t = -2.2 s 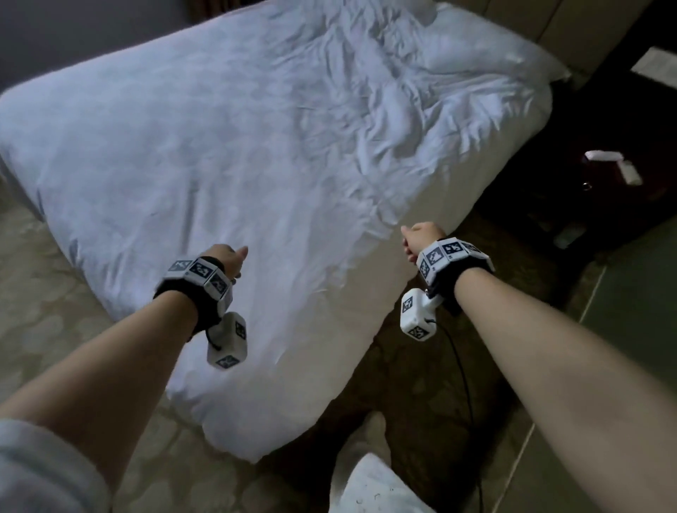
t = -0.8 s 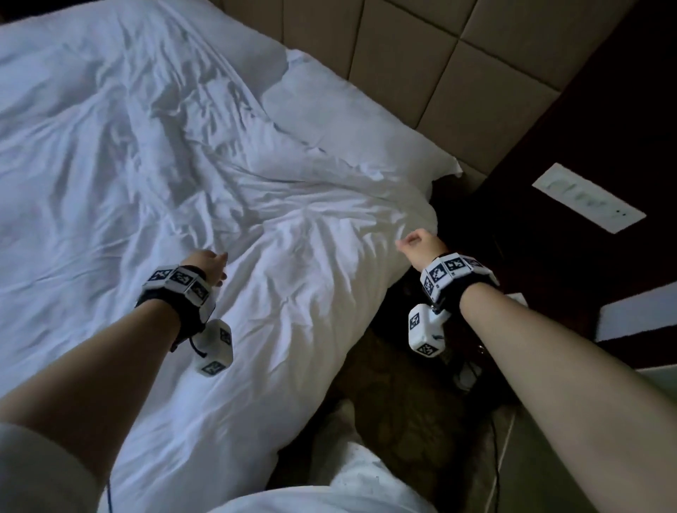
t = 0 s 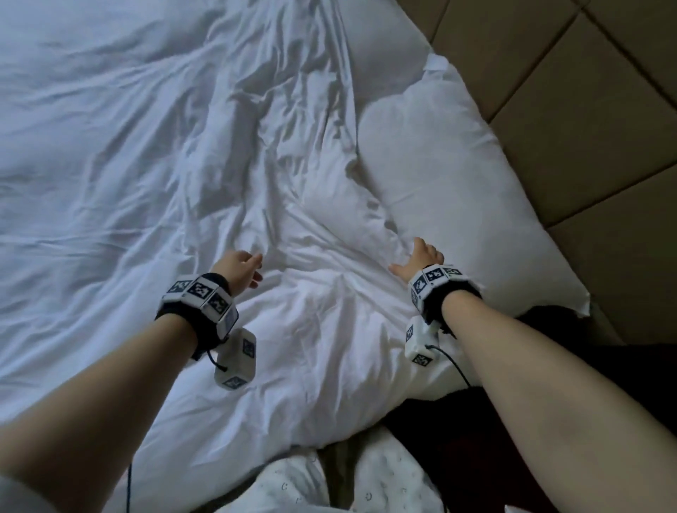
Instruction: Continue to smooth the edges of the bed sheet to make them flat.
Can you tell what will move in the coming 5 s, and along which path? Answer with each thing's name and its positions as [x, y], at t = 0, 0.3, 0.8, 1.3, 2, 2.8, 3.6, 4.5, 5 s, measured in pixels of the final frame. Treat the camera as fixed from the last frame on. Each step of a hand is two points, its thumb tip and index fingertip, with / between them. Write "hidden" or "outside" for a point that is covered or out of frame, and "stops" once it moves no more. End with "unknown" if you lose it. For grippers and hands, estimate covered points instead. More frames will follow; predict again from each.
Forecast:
white duvet: [148, 190] [136, 223] [236, 211] [273, 226] [273, 203] [226, 209] [250, 224] [218, 205] [111, 232]
left hand: [260, 253]/[264, 270] [250, 271]/[256, 286] [339, 267]/[340, 280] [358, 301]/[355, 312] [420, 286]/[409, 291] [334, 285]/[332, 297] [368, 312]/[366, 324] [388, 316]/[383, 325] [248, 377]/[247, 388]
right hand: [387, 265]/[415, 244] [419, 240]/[424, 249] [517, 243]/[526, 252] [488, 319]/[499, 325] [523, 335]/[531, 338] [519, 254]/[523, 264] [503, 348]/[516, 344] [527, 370]/[533, 346] [361, 394]/[364, 351]

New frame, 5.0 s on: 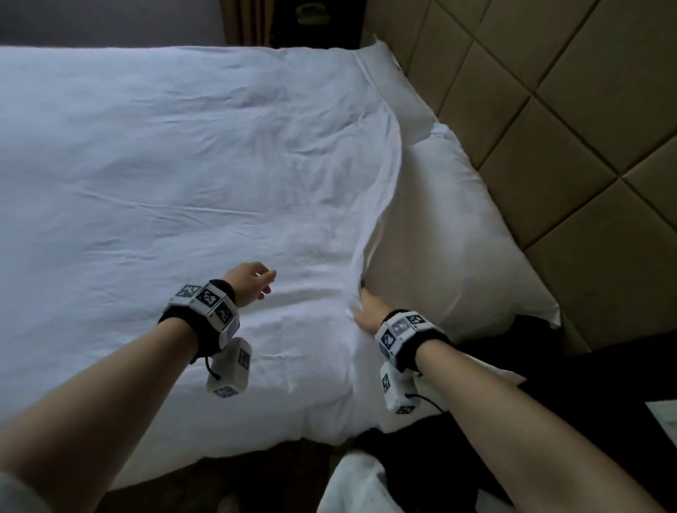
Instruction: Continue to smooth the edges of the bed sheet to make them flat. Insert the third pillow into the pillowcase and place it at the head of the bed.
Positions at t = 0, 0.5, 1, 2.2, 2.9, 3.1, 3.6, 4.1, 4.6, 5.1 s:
white duvet: [180, 212] outside [209, 163] stops
left hand: [274, 272]/[271, 282] [70, 347]/[74, 360] [78, 325]/[85, 338] outside outside outside outside outside outside outside
right hand: [350, 311]/[356, 289] [134, 459]/[141, 404] [209, 337]/[217, 330] outside outside outside outside outside outside outside

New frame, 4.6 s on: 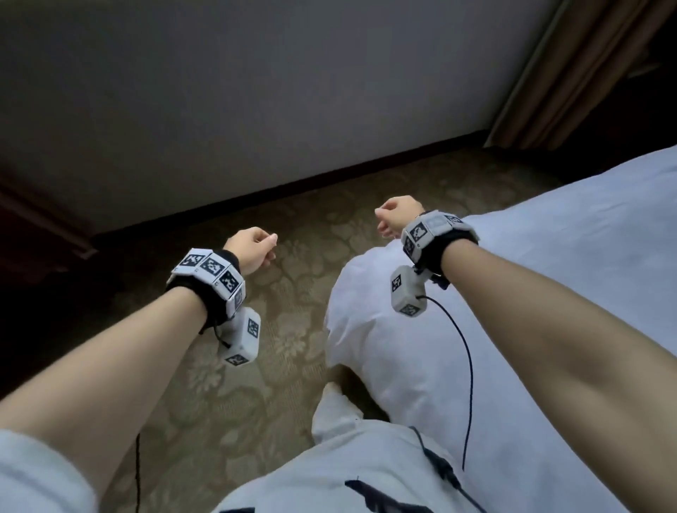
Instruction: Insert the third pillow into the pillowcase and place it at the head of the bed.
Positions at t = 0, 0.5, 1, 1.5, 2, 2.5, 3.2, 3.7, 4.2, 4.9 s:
white duvet: [582, 264] [582, 264] [582, 264] [582, 264] [582, 264] [582, 264] outside outside outside outside
left hand: [276, 231]/[276, 244] [312, 88]/[310, 95] [415, 50]/[412, 55] [537, 6]/[530, 14] [660, 1]/[648, 12] outside outside outside outside outside
right hand: [376, 209]/[372, 216] [386, 89]/[383, 94] [465, 63]/[459, 71] [584, 30]/[577, 35] outside outside outside outside outside outside

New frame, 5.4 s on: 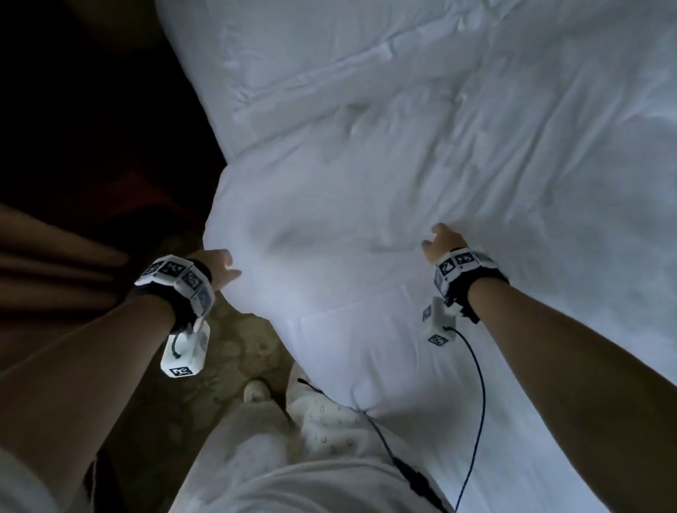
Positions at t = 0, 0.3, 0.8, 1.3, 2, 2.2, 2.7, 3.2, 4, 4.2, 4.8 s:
white duvet: [518, 233] [521, 219] [593, 204] [617, 258] [569, 190] [544, 162] [569, 184] [639, 230] [662, 248] [642, 258] [578, 265]
left hand: [243, 270]/[228, 264] [305, 241]/[296, 229] [328, 188]/[317, 172] [378, 157]/[366, 132] [401, 86]/[379, 101] [370, 50]/[346, 56] [358, 95]/[359, 71] [417, 131]/[415, 113] [406, 147]/[407, 125] [399, 146]/[402, 126] [350, 162]/[345, 133]
right hand: [427, 239]/[435, 229] [464, 216]/[484, 226] [493, 164]/[495, 172] [520, 235]/[516, 244] [481, 180]/[477, 189] [476, 163]/[478, 179] [472, 151]/[462, 181] [532, 209]/[536, 206] [569, 164]/[575, 160] [537, 208]/[548, 208] [427, 229]/[429, 245]

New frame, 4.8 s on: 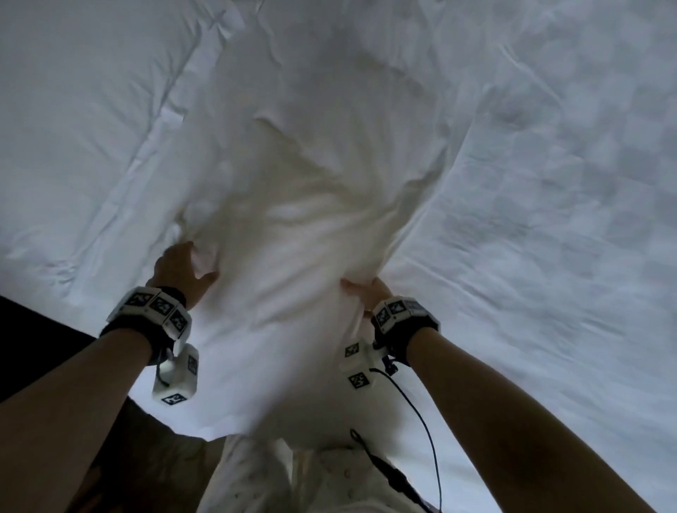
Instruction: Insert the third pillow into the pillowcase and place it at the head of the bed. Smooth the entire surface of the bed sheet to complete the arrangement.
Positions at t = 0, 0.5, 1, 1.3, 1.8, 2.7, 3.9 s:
white duvet: [487, 222] [436, 259] [399, 309] [404, 336] [427, 447] [493, 183] [493, 183]
left hand: [217, 274]/[190, 245] [208, 267]/[200, 263] [155, 269]/[147, 260] [169, 320]/[133, 273] [160, 407]/[133, 349] [326, 474]/[326, 417] outside
right hand: [338, 279]/[352, 281] [312, 302]/[328, 308] [292, 316]/[299, 319] [253, 398]/[277, 390] [283, 440]/[279, 434] outside outside

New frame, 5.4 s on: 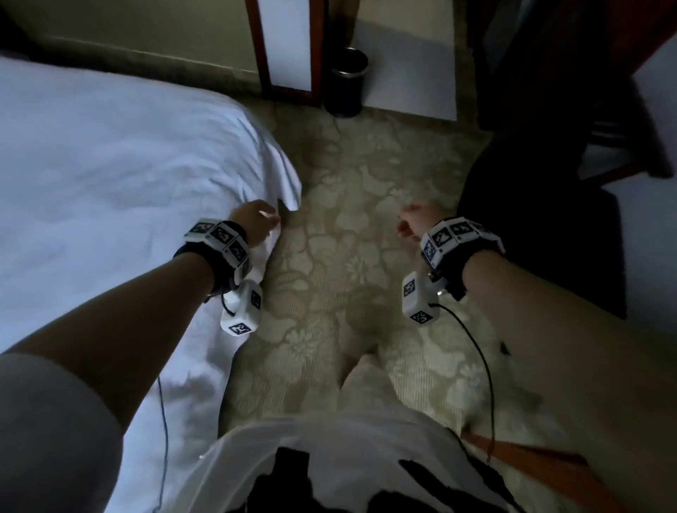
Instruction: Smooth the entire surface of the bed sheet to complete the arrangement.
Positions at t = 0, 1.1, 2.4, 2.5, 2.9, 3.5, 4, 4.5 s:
white duvet: [106, 190] [106, 190] [106, 190] [106, 190] [106, 190] outside outside [1, 218]
left hand: [278, 216]/[275, 215] outside outside outside outside outside outside outside
right hand: [397, 208]/[395, 211] outside outside outside outside outside outside outside

